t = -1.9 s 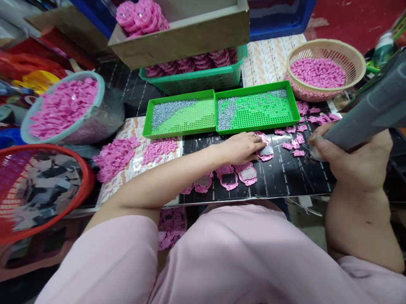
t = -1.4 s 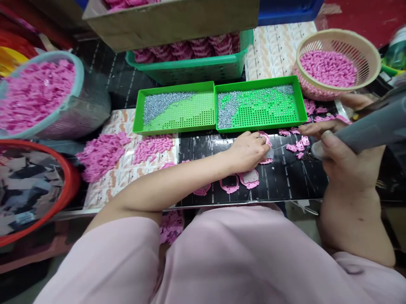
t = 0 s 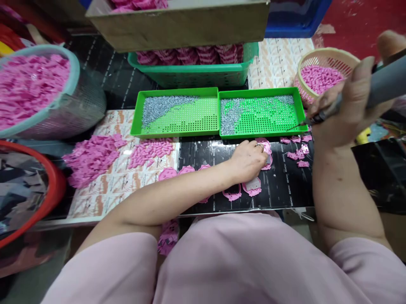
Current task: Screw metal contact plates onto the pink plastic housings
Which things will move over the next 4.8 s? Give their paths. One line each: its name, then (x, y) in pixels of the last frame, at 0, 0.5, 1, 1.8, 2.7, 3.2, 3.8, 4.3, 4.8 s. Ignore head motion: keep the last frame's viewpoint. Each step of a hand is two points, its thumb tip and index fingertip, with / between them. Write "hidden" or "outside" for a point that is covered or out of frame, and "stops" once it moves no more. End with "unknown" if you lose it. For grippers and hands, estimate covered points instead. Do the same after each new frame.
grey electric screwdriver: hidden (335, 70) (348, 94) (339, 130) (321, 69) (336, 146) (334, 144) (342, 77) (335, 77)
pink plastic housing with plate: (265, 155) (267, 155) (267, 154) (268, 155) (267, 155) (267, 153) (268, 153) (281, 156) (279, 156)
left hand: (263, 161)/(258, 160) (263, 160)/(260, 161) (261, 159)/(261, 161) (263, 160)/(260, 160) (264, 162)/(260, 161) (262, 160)/(260, 160) (262, 162)/(260, 160) (278, 162)/(275, 161) (274, 170)/(276, 152)

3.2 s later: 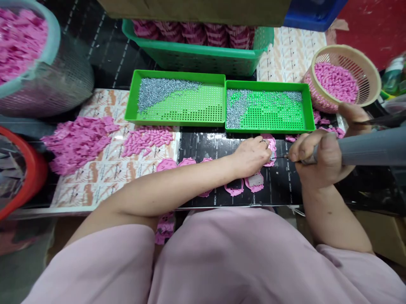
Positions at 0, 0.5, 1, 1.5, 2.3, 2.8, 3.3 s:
grey electric screwdriver: (362, 149) (358, 147) (366, 78) (360, 77) (394, 93) (369, 150) (402, 111)
pink plastic housing with plate: (270, 150) (270, 150) (284, 153) stops
left hand: (266, 157)/(263, 156) (265, 159)/(263, 157) (282, 160)/(278, 159) (277, 167)/(280, 150) stops
right hand: (322, 142)/(306, 161) (310, 140)/(317, 123) (334, 65)/(353, 53) (330, 68)/(341, 55) (386, 69)/(354, 90) (324, 138)/(343, 121) (376, 87)/(354, 97)

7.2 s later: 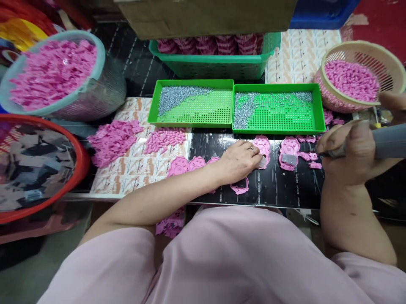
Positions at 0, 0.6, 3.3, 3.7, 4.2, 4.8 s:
grey electric screwdriver: (381, 143) (336, 67) hidden (348, 73) (322, 64) (347, 130)
right hand: (354, 126)/(369, 114) (304, 61)/(319, 41) unknown

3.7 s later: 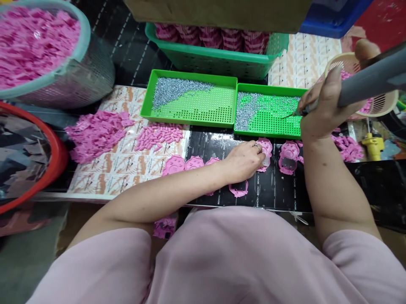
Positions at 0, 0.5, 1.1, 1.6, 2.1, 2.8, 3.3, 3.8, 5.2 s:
grey electric screwdriver: (358, 87) (334, 74) (362, 145) (344, 152) (340, 148) (323, 82) (324, 81) (340, 124) (349, 179)
left hand: (262, 162)/(258, 160) (261, 163)/(258, 161) (261, 163)/(258, 161) (259, 163)/(258, 162) (256, 163)/(258, 163) (265, 164)/(260, 160) (245, 140)/(246, 141) (265, 144)/(264, 142) (259, 161)/(258, 162)
right hand: (336, 69)/(350, 72) (309, 64)/(317, 61) (351, 124)/(323, 153) (314, 143)/(328, 126) (296, 143)/(307, 127) (269, 84)/(284, 63) (279, 82)/(293, 63) (391, 79)/(327, 137) (316, 165)/(328, 154)

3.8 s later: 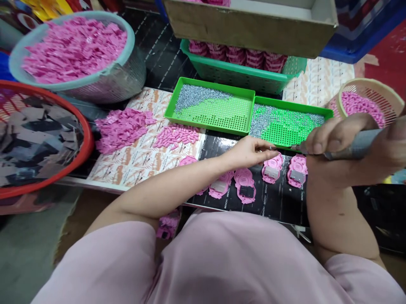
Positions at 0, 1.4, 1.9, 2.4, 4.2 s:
grey electric screwdriver: (358, 144) (366, 195) (361, 189) (358, 183) (347, 184)
left hand: (278, 154)/(276, 152) (269, 170)/(267, 171) (269, 175)/(264, 174) (271, 177)/(269, 178) (276, 184)/(280, 166)
right hand: outside/(344, 155) (333, 179)/(345, 170) unknown

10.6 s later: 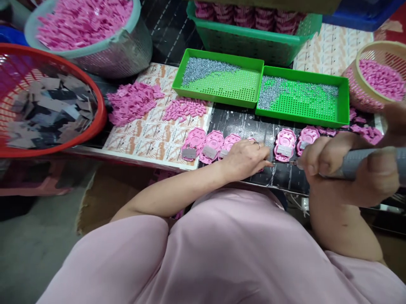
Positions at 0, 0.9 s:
left hand: (271, 164)/(261, 158) (261, 168)/(258, 165)

